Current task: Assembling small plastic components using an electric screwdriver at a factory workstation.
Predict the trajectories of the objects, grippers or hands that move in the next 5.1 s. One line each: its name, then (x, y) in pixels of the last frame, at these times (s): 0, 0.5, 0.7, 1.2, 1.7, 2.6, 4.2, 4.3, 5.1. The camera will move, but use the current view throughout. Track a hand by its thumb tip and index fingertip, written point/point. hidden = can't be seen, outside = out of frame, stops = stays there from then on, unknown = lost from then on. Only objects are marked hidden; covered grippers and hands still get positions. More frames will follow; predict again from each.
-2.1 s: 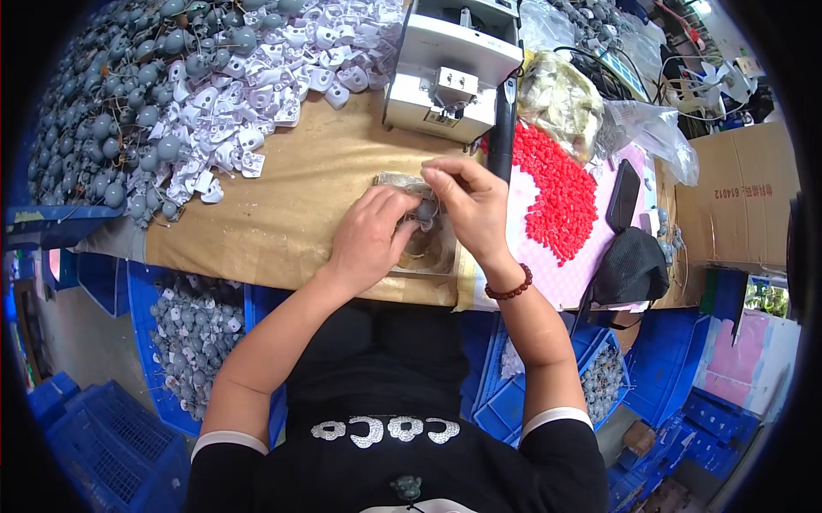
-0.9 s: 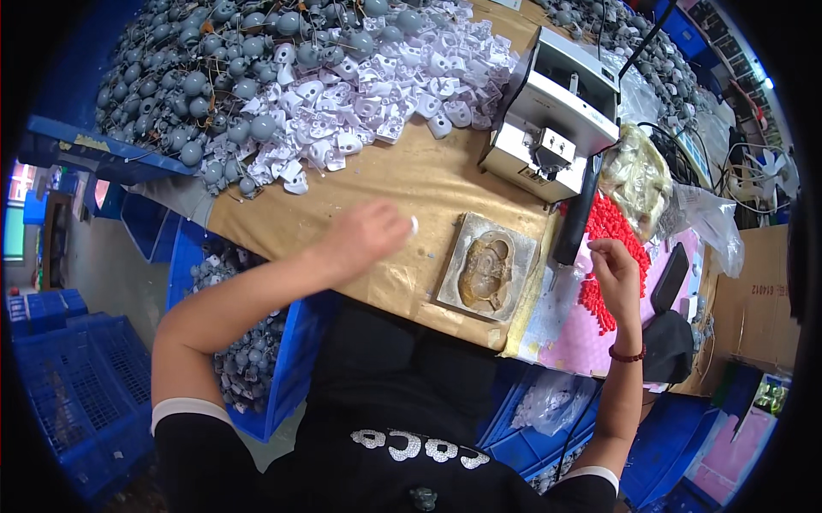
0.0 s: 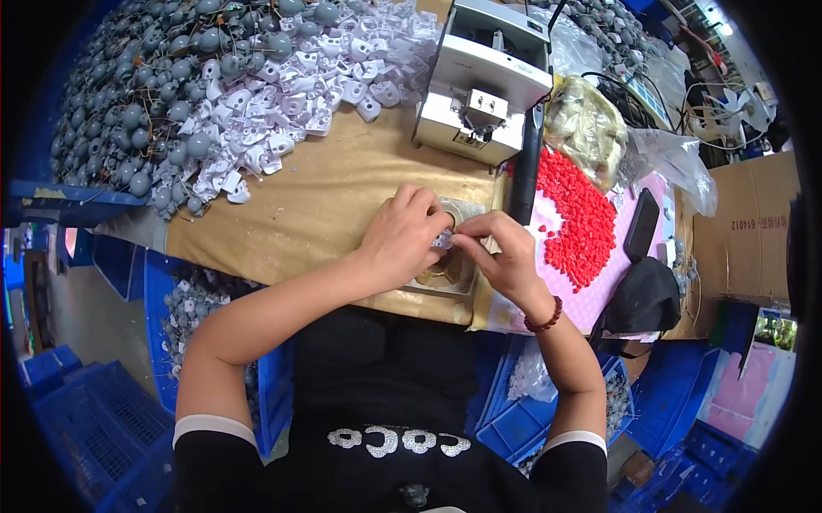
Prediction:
black electric screwdriver: (528, 167) (528, 167) (528, 167) (528, 167) (528, 167) (528, 167) (528, 167) (528, 167) (621, 53)
gray ball component with wires: (198, 145) (202, 137) (195, 128) (454, 221) (406, 304) (386, 232) (448, 222) stops
left hand: (438, 254)/(449, 225) (205, 162)/(208, 125) (194, 141)/(198, 109) (404, 255)/(477, 201) (400, 324)/(413, 306) (412, 269)/(438, 238) (435, 246)/(442, 222) stops
right hand: (456, 241)/(465, 233) (444, 252)/(442, 240) (459, 243)/(455, 232) (480, 213)/(526, 143) (455, 257)/(446, 247) (496, 256)/(488, 229) (474, 210)/(488, 176) (500, 189)/(517, 159) (531, 60)/(569, 18)

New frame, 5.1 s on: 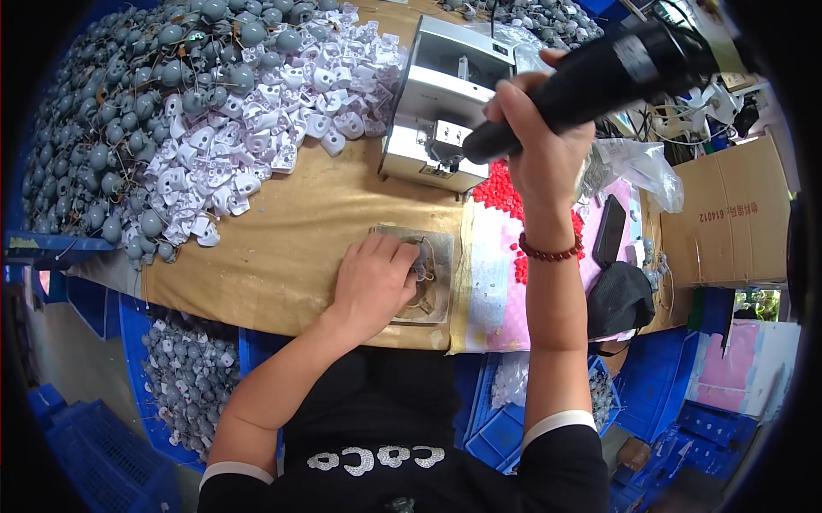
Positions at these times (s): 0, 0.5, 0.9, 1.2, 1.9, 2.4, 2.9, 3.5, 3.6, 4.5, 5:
black electric screwdriver: (593, 83) (529, 159) (543, 196) (539, 201) (537, 245) (520, 200) (498, 205) stops
white plastic housing: (419, 272) (419, 269) (418, 270) (417, 272) (413, 272) (411, 268) (407, 273) (239, 339) hidden hidden hidden
gray ball component with wires: (420, 259) (421, 254) (419, 254) (419, 254) hidden hidden (420, 259) (247, 331) (216, 422) hidden hidden
white plastic housing: hidden hidden hidden hidden hidden hidden hidden hidden hidden (281, 216) (352, 263)
left hand: (410, 278)/(414, 255) (409, 277)/(412, 255) (408, 274)/(412, 256) (408, 274)/(411, 255) (407, 275)/(410, 256) (406, 275)/(411, 250) (407, 279)/(410, 255) (251, 348)/(258, 326) (208, 411)/(215, 398) (292, 228)/(280, 203) (356, 284)/(365, 257)
right hand: (500, 93)/(539, 45) (434, 195)/(467, 125) (437, 226)/(482, 147) (431, 233)/(476, 156) (417, 262)/(445, 206) (424, 235)/(454, 175) (466, 229)/(469, 210) (479, 233)/(474, 230) (510, 242)/(513, 233) (504, 253)/(508, 247) (467, 280)/(471, 273)

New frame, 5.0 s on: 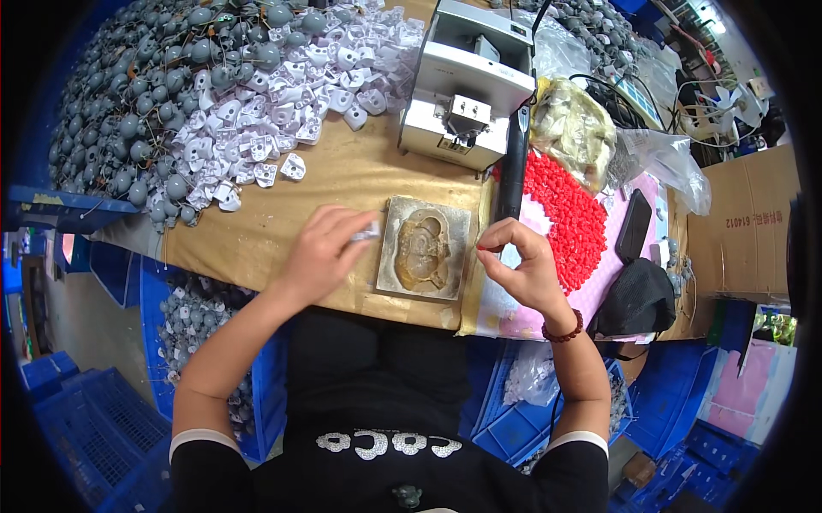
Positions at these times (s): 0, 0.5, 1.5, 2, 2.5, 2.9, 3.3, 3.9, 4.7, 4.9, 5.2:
black electric screwdriver: (515, 163) (515, 163) (515, 163) (515, 163) (515, 163) (515, 163) (515, 163) (515, 163) (515, 163) (505, 163) (596, 131)
white plastic housing: (367, 232) (421, 239) (423, 239) (423, 239) (419, 237) (422, 239) (424, 239) (422, 239) (432, 244) stops
gray ball component with wires: hidden hidden (368, 247) (380, 287) (387, 262) (474, 254) (490, 251) (459, 227) (434, 227) stops
left hand: (369, 253)/(379, 226) (370, 245)/(371, 200) (349, 281)/(376, 195) (397, 297)/(398, 284) (394, 282)/(404, 269) (400, 266)/(419, 241) (401, 266)/(425, 241) (401, 267)/(422, 244) (420, 251)/(428, 223) stops
right hand: (480, 256)/(485, 249) (433, 256)/(430, 246) (440, 250)/(454, 182) (441, 255)/(432, 244) (438, 272)/(426, 247) (497, 257)/(481, 238) (482, 253)/(485, 238) (451, 242)/(451, 215) (498, 180)/(522, 149) (503, 167)/(532, 144) (564, 144)/(603, 106)

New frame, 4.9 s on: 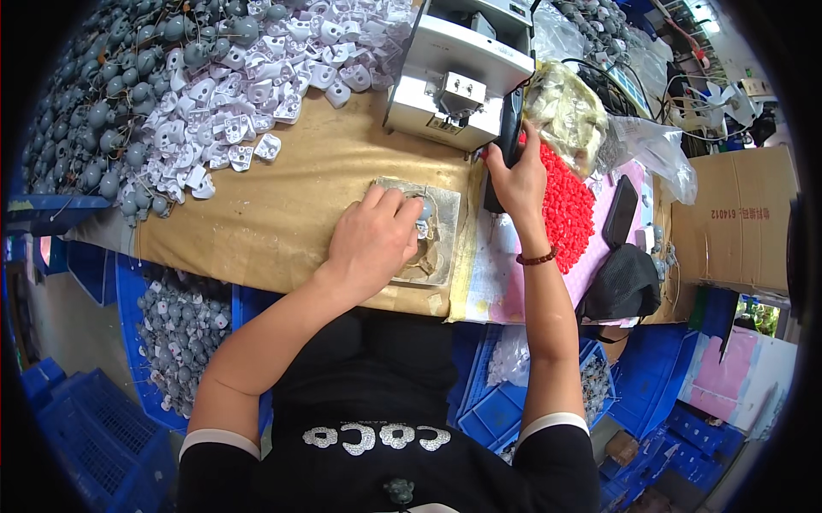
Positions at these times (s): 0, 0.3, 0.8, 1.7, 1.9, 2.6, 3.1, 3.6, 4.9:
black electric screwdriver: (505, 146) (622, 136) (504, 30) (562, 144) (558, 170) (549, 125) (502, 149) stops
gray ball component with wires: (423, 210) (423, 213) (420, 211) hidden hidden (418, 215) (422, 221) (325, 270) hidden
left hand: (408, 235)/(417, 206) (406, 236)/(417, 208) (405, 235)/(414, 207) (408, 234)/(416, 211) (409, 233)/(414, 213) (403, 233)/(413, 204) (404, 240)/(414, 215) (308, 290)/(316, 266) (415, 242)/(422, 199)
right hand: (494, 148)/(525, 127) (569, 130)/(609, 95) (438, 35)/(469, 13) (435, 183)/(488, 111) (426, 202)/(473, 132) (458, 160)/(493, 117) (460, 200)/(465, 180) (453, 200)/(451, 193) (427, 235)/(429, 229)

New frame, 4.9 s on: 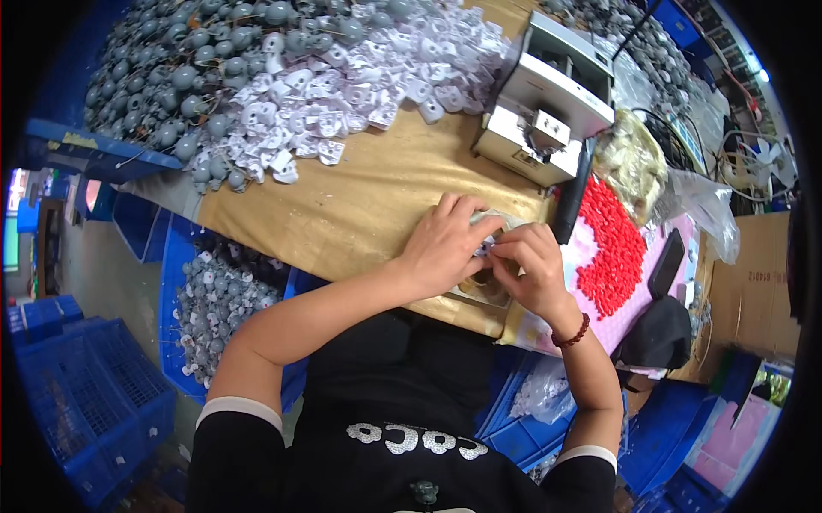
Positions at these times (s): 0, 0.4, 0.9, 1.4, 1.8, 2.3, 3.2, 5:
gray ball component with wires: hidden hidden (209, 133) (393, 198) (450, 262) (441, 285) (525, 262) (496, 233)
left hand: (484, 262)/(498, 224) (269, 188)/(262, 175) (210, 128)/(200, 119) (436, 271)/(453, 251) (475, 295)/(495, 225) (455, 290)/(461, 273) (467, 290)/(485, 249) (481, 253)/(489, 232)
right hand: (496, 258)/(500, 253) (491, 264)/(488, 248) (528, 251)/(531, 230) (467, 202)/(440, 172) (512, 260)/(480, 224) (494, 263)/(488, 250) (515, 270)/(517, 252) (577, 176)/(607, 160)

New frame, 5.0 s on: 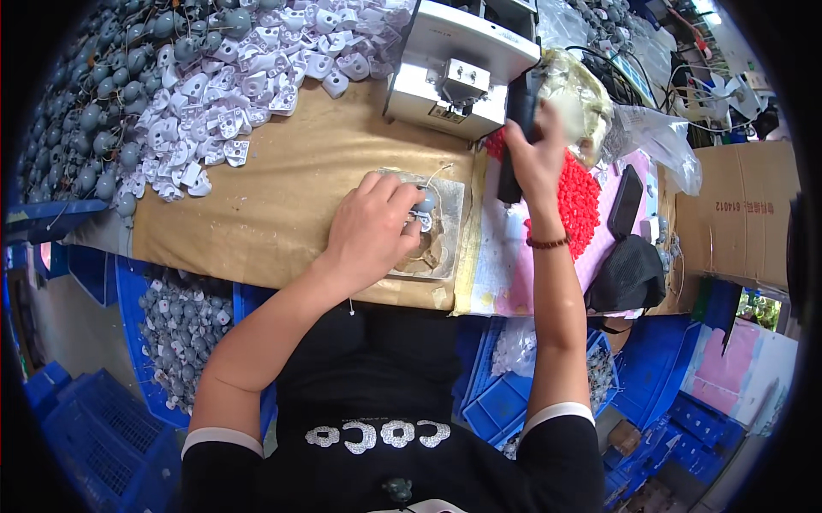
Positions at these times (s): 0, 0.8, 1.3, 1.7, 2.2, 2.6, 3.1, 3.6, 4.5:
black electric screwdriver: (519, 133) (551, 50) (570, 134) (578, 181) (567, 170) (549, 126) (511, 139) stops
gray ball component with wires: (425, 200) (424, 200) (421, 202) (419, 207) (415, 207) (426, 202) (427, 209) (218, 395) hidden
left hand: (413, 225)/(417, 201) (414, 225)/(416, 200) (411, 222)/(416, 200) (412, 223)/(417, 199) (414, 222)/(416, 198) (413, 225)/(416, 196) (410, 229)/(418, 203) (209, 396)/(217, 383) (439, 212)/(433, 195)
right hand: (511, 124)/(543, 102) (473, 63)/(505, 8) (446, 167)/(493, 83) (430, 201)/(472, 126) (432, 194)/(473, 120) (527, 128)/(539, 109) (451, 158)/(445, 155) (535, 217)/(537, 208) (510, 221)/(513, 216)

